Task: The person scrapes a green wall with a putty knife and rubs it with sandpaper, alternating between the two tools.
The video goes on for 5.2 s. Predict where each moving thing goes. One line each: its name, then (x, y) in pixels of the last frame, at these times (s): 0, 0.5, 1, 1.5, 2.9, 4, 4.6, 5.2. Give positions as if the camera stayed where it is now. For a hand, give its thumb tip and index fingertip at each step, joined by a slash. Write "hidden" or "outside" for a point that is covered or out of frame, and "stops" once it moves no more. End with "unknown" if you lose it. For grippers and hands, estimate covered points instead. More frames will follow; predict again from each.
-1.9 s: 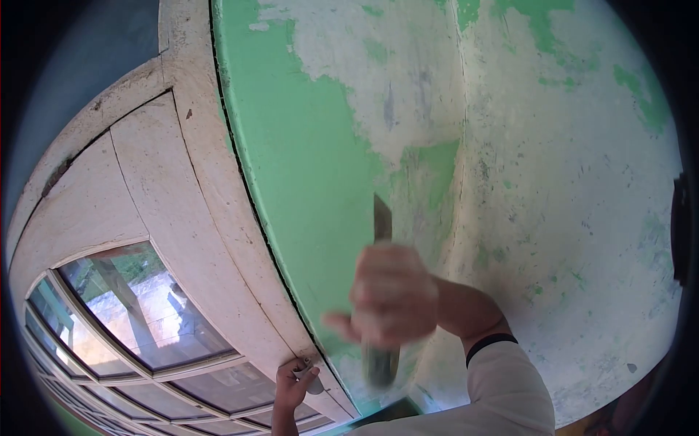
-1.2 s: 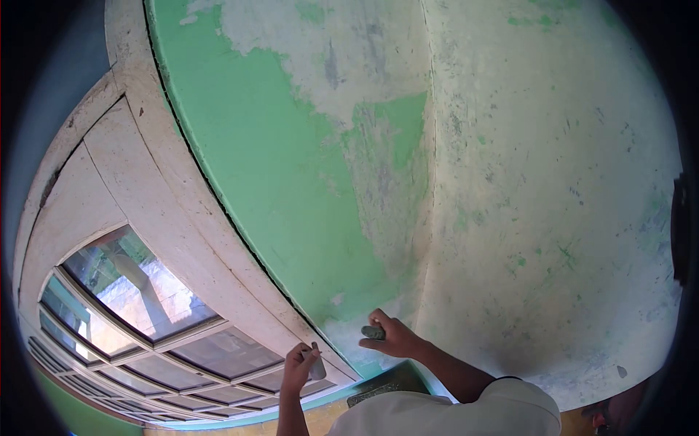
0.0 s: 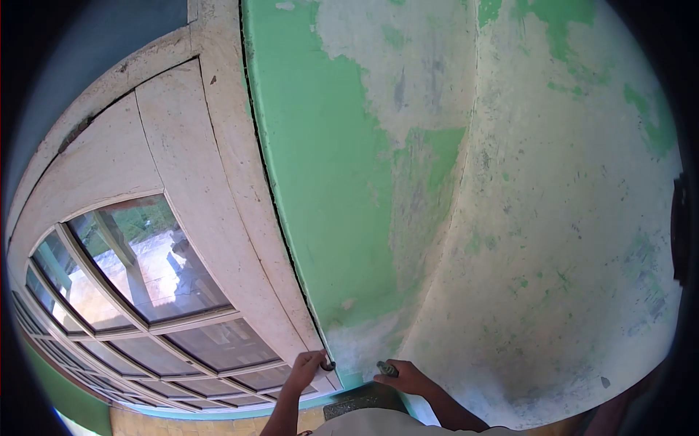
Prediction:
putty knife with green handle: (388, 370) (447, 297) (477, 122) (465, 121) (456, 137) (454, 130) (451, 123) (402, 259)
curled piece of sandpaper: (327, 364) (276, 344) stops
left hand: (323, 350)/(325, 366) (271, 326)/(276, 343) (269, 317)/(273, 338) stops
right hand: (376, 380)/(386, 376) (452, 290)/(457, 292) (532, 87)/(519, 107) (514, 88)/(510, 110) (502, 109)/(500, 131) (498, 104)/(494, 119) (493, 93)/(491, 111) (367, 222)/(400, 236)

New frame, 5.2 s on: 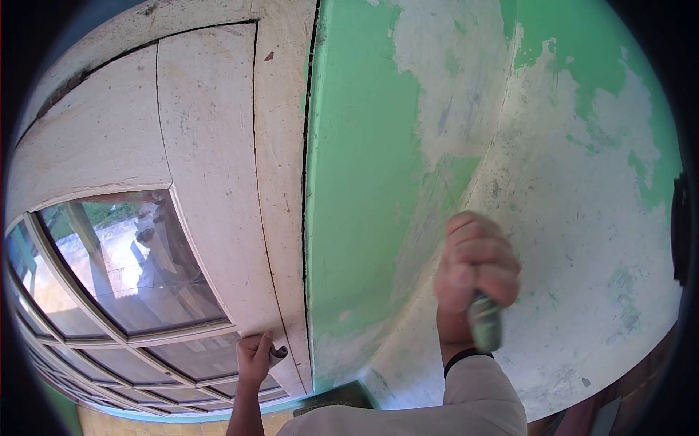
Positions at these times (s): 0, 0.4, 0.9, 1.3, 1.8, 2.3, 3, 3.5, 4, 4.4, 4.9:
putty knife with green handle: (481, 292) (441, 246) (424, 239) (427, 246) (428, 243) (425, 262) (420, 252) (427, 251) (424, 242) (427, 265) (423, 249)
right hand: (447, 256)/(479, 272) (411, 233)/(444, 253) (388, 248)/(421, 267) (396, 235)/(430, 255) (393, 232)/(427, 251) (391, 256)/(421, 275) (388, 239)/(415, 261) (395, 235)/(427, 255) (387, 224)/(421, 244) (390, 250)/(427, 270) (385, 232)/(420, 253)

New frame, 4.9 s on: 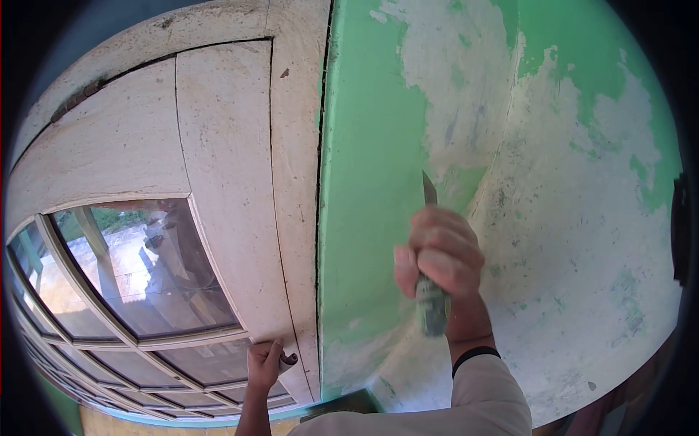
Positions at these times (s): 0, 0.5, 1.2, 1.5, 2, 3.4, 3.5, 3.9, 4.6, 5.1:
putty knife with green handle: (431, 256) (425, 240) (435, 262) (432, 268) (429, 274) (434, 258) (427, 245) (434, 253) (433, 269) (434, 265)
right hand: (396, 241)/(428, 260) (396, 220)/(420, 241) (397, 241)/(427, 261) (394, 261)/(427, 282) (394, 251)/(428, 272) (400, 236)/(432, 257) (392, 243)/(424, 261) (400, 234)/(431, 255) (398, 261)/(433, 283) (398, 249)/(431, 272)

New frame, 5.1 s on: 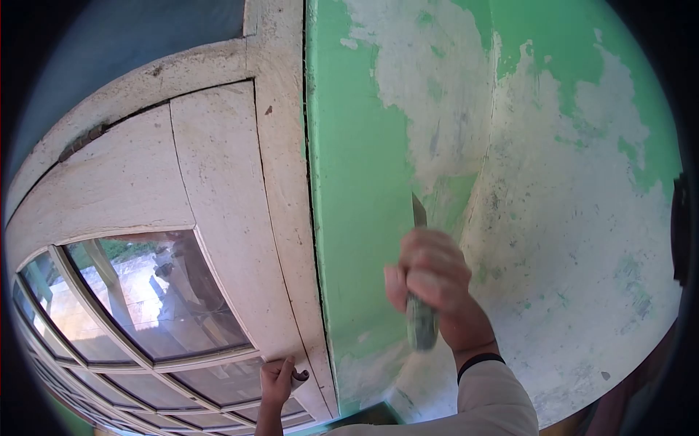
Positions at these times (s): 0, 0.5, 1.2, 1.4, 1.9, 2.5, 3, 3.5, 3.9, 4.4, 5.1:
putty knife with green handle: (421, 275) (399, 245) (393, 418) (412, 415) (388, 400) (377, 397) (375, 390) (375, 385) (378, 388) (380, 388) (377, 359)
curled piece of sandpaper: (298, 378) (298, 379) (331, 387) (324, 391) (326, 392) (327, 392) (318, 388) stops
left hand: (291, 358)/(294, 375) (290, 359)/(293, 376) (333, 371)/(328, 384) (331, 376)/(333, 384) (334, 382)/(338, 385) (334, 381)/(338, 386) (321, 375)/(327, 378) stops
right hand: (385, 263)/(417, 282) (371, 235)/(391, 252) (381, 425)/(390, 418) (400, 421)/(411, 415) (403, 424)/(396, 404) (375, 399)/(371, 402) (369, 385)/(370, 397) (371, 377)/(373, 391) (374, 379)/(376, 395) (373, 381)/(377, 397) (375, 354)/(374, 374)

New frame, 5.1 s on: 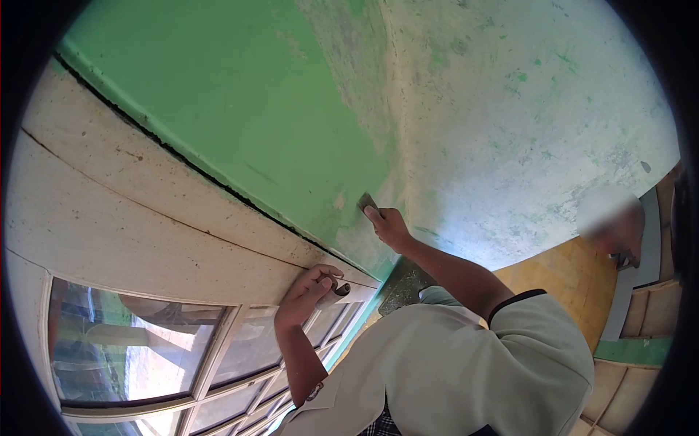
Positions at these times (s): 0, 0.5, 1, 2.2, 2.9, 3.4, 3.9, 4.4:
putty knife with green handle: (375, 215) (383, 228) (395, 241) (382, 216) (401, 239) (428, 254) (426, 246) (397, 250)
curled piece of sandpaper: (336, 292) (336, 293) (336, 293) (338, 294) (339, 291) (340, 288) (371, 283) (412, 287)
left hand: (332, 281)/(341, 276) (331, 281)/(341, 275) (330, 281)/(340, 275) (333, 281)/(343, 276) (332, 278)/(342, 271) (332, 274)/(341, 266) (369, 274)/(372, 266) (419, 256)/(420, 249)
right hand: (368, 212)/(382, 232) (372, 222)/(387, 241) (384, 237)/(401, 253) (375, 211)/(388, 232) (392, 233)/(406, 248) (425, 262)/(427, 261) (438, 264)/(427, 250) (423, 267)/(406, 249)

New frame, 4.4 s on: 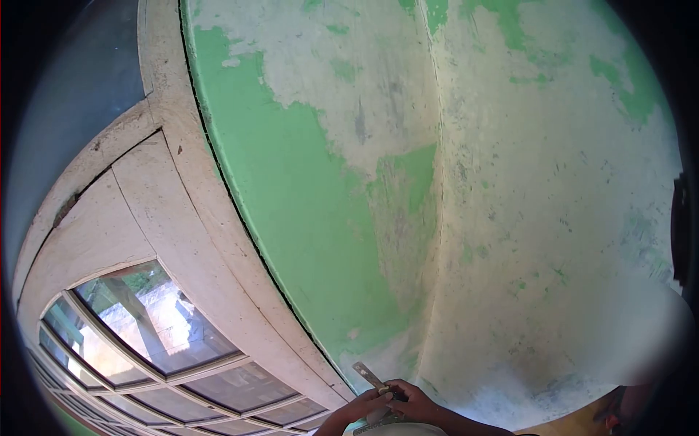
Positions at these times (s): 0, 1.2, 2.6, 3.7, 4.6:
putty knife with green handle: (377, 384) (394, 391) (371, 382) (504, 283) (454, 264)
curled piece of sandpaper: (375, 414) hidden hidden (326, 399) (295, 358)
left hand: (391, 395)/(398, 392) (412, 397)/(418, 387) (364, 381)/(382, 377) (320, 377)/(328, 376) (290, 328)/(299, 336)
right hand: (388, 403)/(384, 386) (415, 397)/(409, 379) (398, 413)/(397, 387) (508, 309)/(512, 277) (430, 311)/(452, 285)

